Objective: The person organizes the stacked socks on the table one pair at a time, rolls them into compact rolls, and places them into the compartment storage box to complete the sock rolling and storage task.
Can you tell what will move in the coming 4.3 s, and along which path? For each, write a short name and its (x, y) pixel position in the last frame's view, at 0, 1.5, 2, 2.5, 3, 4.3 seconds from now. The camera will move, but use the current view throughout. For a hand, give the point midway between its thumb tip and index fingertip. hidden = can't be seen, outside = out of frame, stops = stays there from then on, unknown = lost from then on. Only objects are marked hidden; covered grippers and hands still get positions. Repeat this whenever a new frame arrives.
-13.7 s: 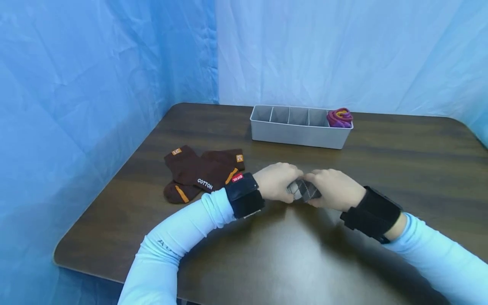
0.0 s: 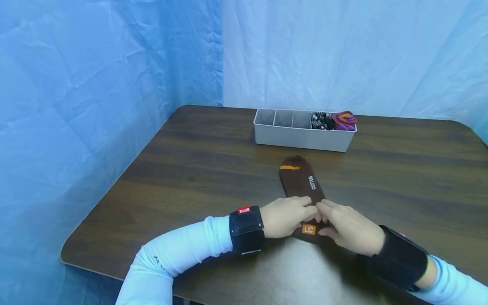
brown sock with orange accents: hidden (309, 221) (306, 224) (307, 215) (314, 219) (312, 191)
left hand: (301, 225) (297, 220) (294, 218) (294, 206) (299, 217) (301, 195)
right hand: (317, 229) (312, 221) (313, 223) (316, 210) (316, 223) (312, 191)

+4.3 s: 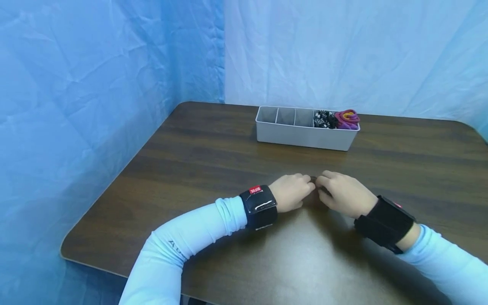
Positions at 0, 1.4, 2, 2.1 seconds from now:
brown sock with orange accents: (313, 190) (317, 172) stops
left hand: (303, 194) (304, 171) (302, 176) (301, 177)
right hand: (313, 190) (312, 167) (310, 177) (311, 177)

